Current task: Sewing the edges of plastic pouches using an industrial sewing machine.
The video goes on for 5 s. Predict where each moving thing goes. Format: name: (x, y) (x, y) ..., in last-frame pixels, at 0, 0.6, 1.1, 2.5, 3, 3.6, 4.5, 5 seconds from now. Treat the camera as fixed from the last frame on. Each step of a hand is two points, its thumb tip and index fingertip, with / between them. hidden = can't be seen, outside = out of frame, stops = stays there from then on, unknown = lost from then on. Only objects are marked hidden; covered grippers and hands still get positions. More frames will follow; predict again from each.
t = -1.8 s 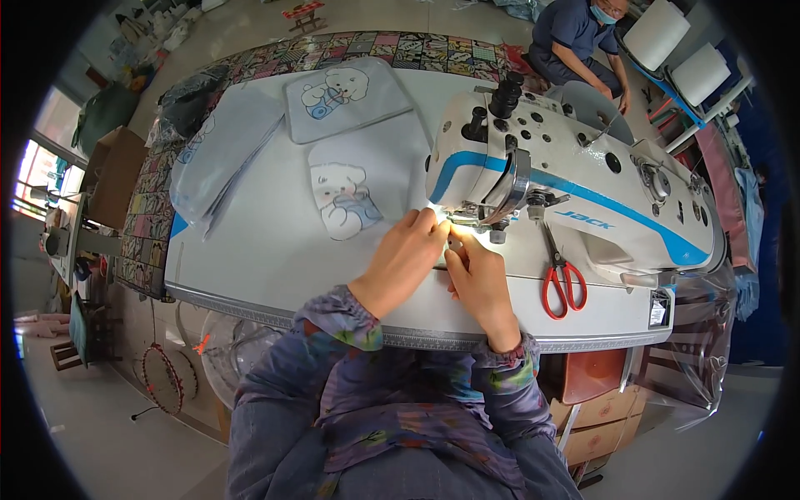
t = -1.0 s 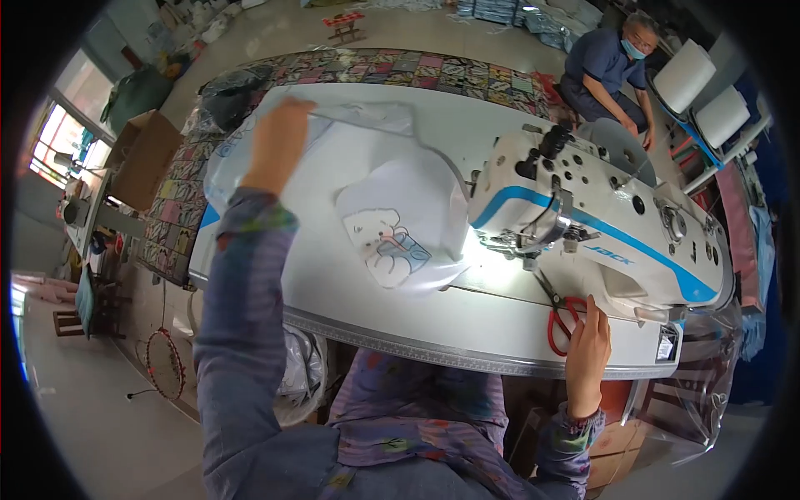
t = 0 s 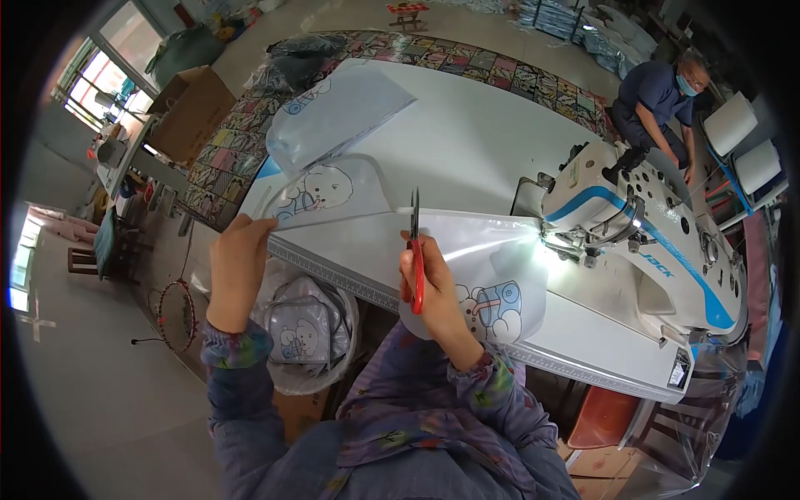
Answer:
red-handled scissors: (416, 256) (494, 379) (626, 315) stops
plastic pouch with puppy print: (329, 194) (303, 324) (304, 312) stops
plastic pouch with puppy print: (479, 275) (479, 275) (482, 250) (484, 204) (504, 216) (503, 185) (514, 199) (502, 167)
left hand: (262, 235)/(270, 223) (266, 313)/(265, 294) (460, 267)/(474, 248) (479, 265)/(499, 241) (492, 279)/(510, 245) (486, 245)/(512, 247) (435, 183)/(443, 167) (331, 141)/(328, 137)
right hand: (407, 252)/(403, 238) (481, 386)/(486, 351) (550, 298)/(548, 272) (533, 286)/(527, 253) (534, 288)/(528, 257) (532, 285)/(527, 255) (536, 298)/(528, 273) (539, 273)/(533, 247)

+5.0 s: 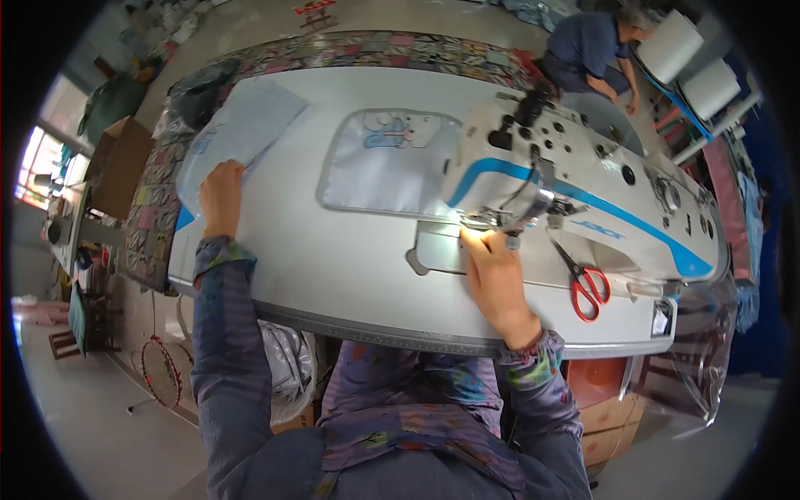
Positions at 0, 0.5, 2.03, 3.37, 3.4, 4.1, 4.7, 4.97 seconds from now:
red-handled scissors: (582, 281) (582, 281) (582, 281) (582, 281) (582, 281) (504, 329) (319, 257) (463, 324)
plastic pouch with puppy print: (390, 162) (393, 138) (393, 138) (393, 138) (393, 138) (323, 124) (290, 172) (270, 248)
plastic pouch with faint puppy print: (244, 140) (336, 252) (397, 221) (413, 192) (414, 194) (361, 278) stops
left hand: (240, 170)/(237, 167) (402, 300)/(416, 276) (435, 307)/(450, 288) (449, 252)/(460, 238) (448, 250)/(456, 237) (309, 162)/(309, 157) (303, 204)/(304, 203) (258, 321)/(263, 291)
right hand: (476, 258)/(462, 232) (421, 277)/(419, 240) (460, 276)/(463, 249) (474, 269)/(474, 246) (483, 273)/(483, 251) (500, 337)/(496, 294) (318, 255)/(320, 243) (463, 322)/(465, 288)

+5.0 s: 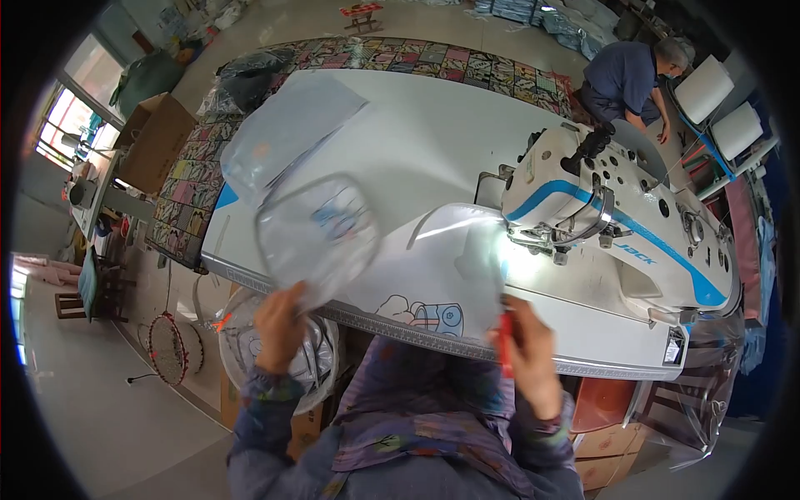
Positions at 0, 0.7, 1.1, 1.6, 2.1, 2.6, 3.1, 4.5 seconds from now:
red-handled scissors: (504, 327) (608, 309) stops
plastic pouch with puppy print: (318, 237) (295, 337) (285, 336) hidden hidden hidden hidden hidden
plastic pouch with faint puppy print: (431, 272) (446, 245) (447, 235) (452, 200) (448, 228) (464, 213) (459, 185) (464, 167)
left hand: (290, 310)/(300, 280) (262, 309)/(252, 304) (420, 281)/(433, 258) (437, 238)/(456, 218) (449, 292)/(457, 254) (457, 270)/(468, 233) (435, 242)/(471, 234) (280, 173)/(278, 166)
right hand: (498, 329)/(504, 296) (486, 287)/(490, 255) (482, 294)/(491, 255) (474, 303)/(488, 251) (492, 288)/(497, 251) (506, 285)/(498, 257) (503, 287)/(496, 252) (514, 274)/(506, 246)

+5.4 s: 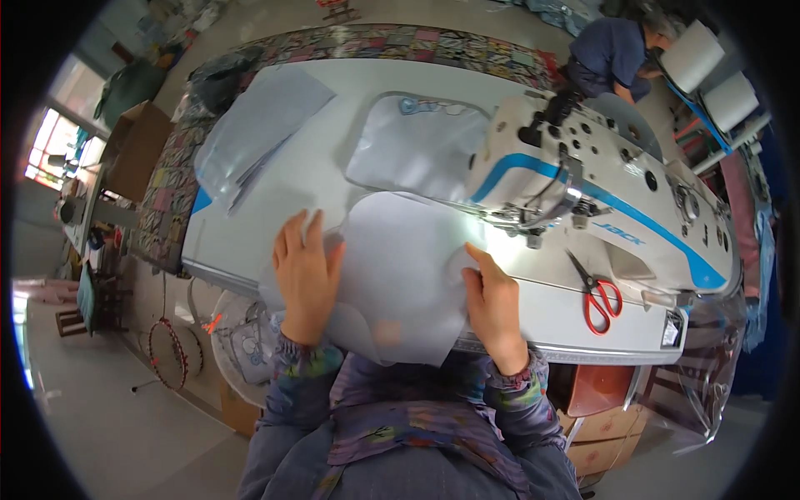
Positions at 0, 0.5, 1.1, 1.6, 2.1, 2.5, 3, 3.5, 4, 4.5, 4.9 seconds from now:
plastic pouch with faint puppy print: (419, 147) (419, 147) (419, 147) (419, 147) (419, 147) (419, 147) (419, 147) (419, 147) (419, 147) (419, 147) (387, 75)
plastic pouch with orange mark: (398, 278) (397, 287) (372, 272) (388, 271) (401, 258) (404, 249) (412, 229) (423, 192) (427, 162) (416, 190) (387, 205)
left hand: (342, 242)/(334, 225) (231, 128)/(222, 119) (338, 206)/(325, 201) (294, 123)/(289, 97) (460, 258)/(478, 226) (461, 244)/(466, 228) (446, 300)/(458, 288) (440, 265)/(456, 265) (447, 236)/(469, 229) (460, 252)/(470, 237) (372, 116)/(376, 104)
right hand: (468, 271)/(470, 244) (485, 286)/(483, 261) (456, 268)/(454, 247) (458, 276)/(465, 250) (469, 267)/(477, 239) (469, 278)/(477, 249) (469, 281)/(475, 255) (470, 264)/(474, 242) (474, 258)/(477, 234) (478, 263)/(480, 238) (603, 311)/(614, 285)

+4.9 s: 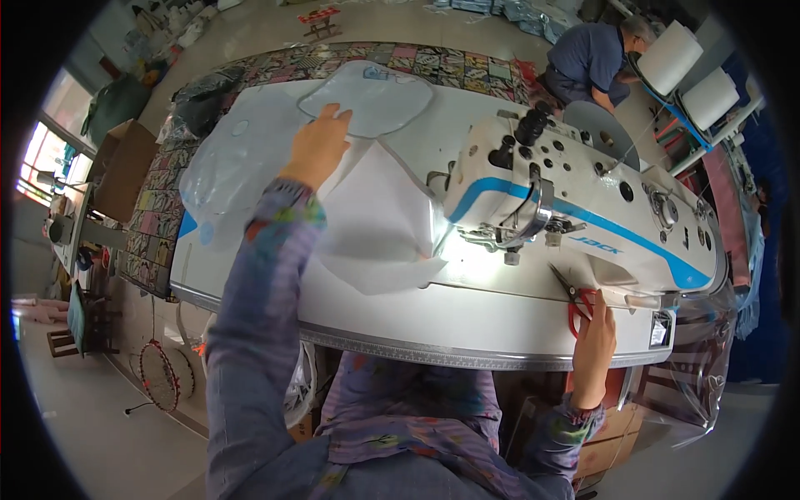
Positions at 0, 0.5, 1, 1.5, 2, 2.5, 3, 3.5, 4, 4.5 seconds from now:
red-handled scissors: (579, 300) (407, 311) (336, 275) (568, 291) (576, 300) stops
plastic pouch with faint puppy print: (366, 99) (254, 137) (240, 239) (241, 359) hidden hidden hidden hidden hidden hidden
plastic pouch with orange mark: (379, 222) (379, 222) (379, 222) (379, 222) (379, 264) (384, 236) (387, 204) (390, 244) (397, 220) (392, 194)
left hand: (353, 138)/(356, 125) (245, 141)/(252, 127) (237, 268)/(239, 244) (254, 384)/(251, 372) (264, 287)/(264, 278) (388, 284)/(407, 260) (394, 251)/(413, 231) (413, 303)/(423, 266) (414, 282)/(428, 258) (403, 257)/(432, 249)
right hand: (587, 318)/(597, 292) (411, 334)/(392, 285) (330, 278)/(330, 264) (555, 308)/(550, 280) (445, 295)/(447, 258) (449, 292)/(450, 259) (447, 293)/(450, 255) (464, 286)/(454, 257) unknown

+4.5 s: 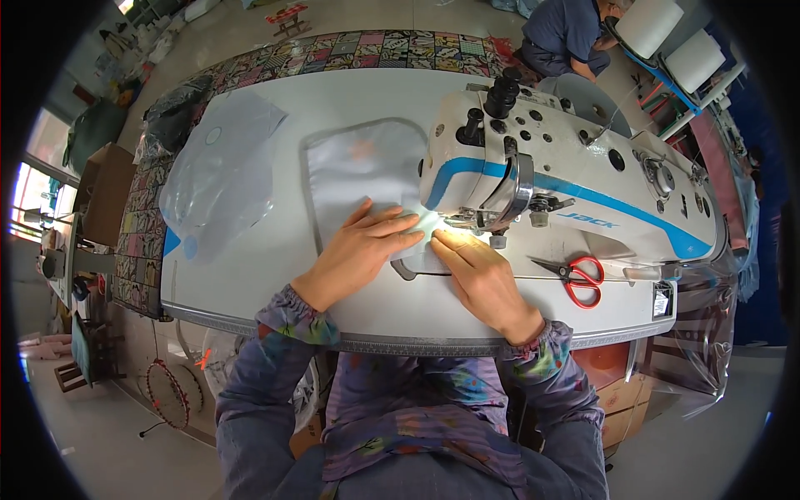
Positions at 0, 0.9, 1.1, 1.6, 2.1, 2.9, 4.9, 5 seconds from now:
plastic pouch with orange mark: (365, 185) (366, 204) (366, 188) (366, 166) stops
plastic pouch with blue circle: hidden hidden (228, 172) (211, 174) (280, 200) (367, 295) (368, 183) (369, 183)
left hand: (388, 248)/(417, 236) (406, 273)/(432, 269) (406, 248)/(433, 248) (277, 177)/(270, 172) (348, 256)/(341, 246) (429, 270)/(444, 233) (413, 244)/(436, 224) (415, 244)/(437, 224)
right hand: (458, 273)/(439, 242) (471, 268)/(453, 258) (475, 266)/(456, 257) (481, 262)/(462, 253) (434, 280)/(421, 255) (439, 292)/(438, 259) (441, 259)/(441, 234) (442, 259)/(441, 234)

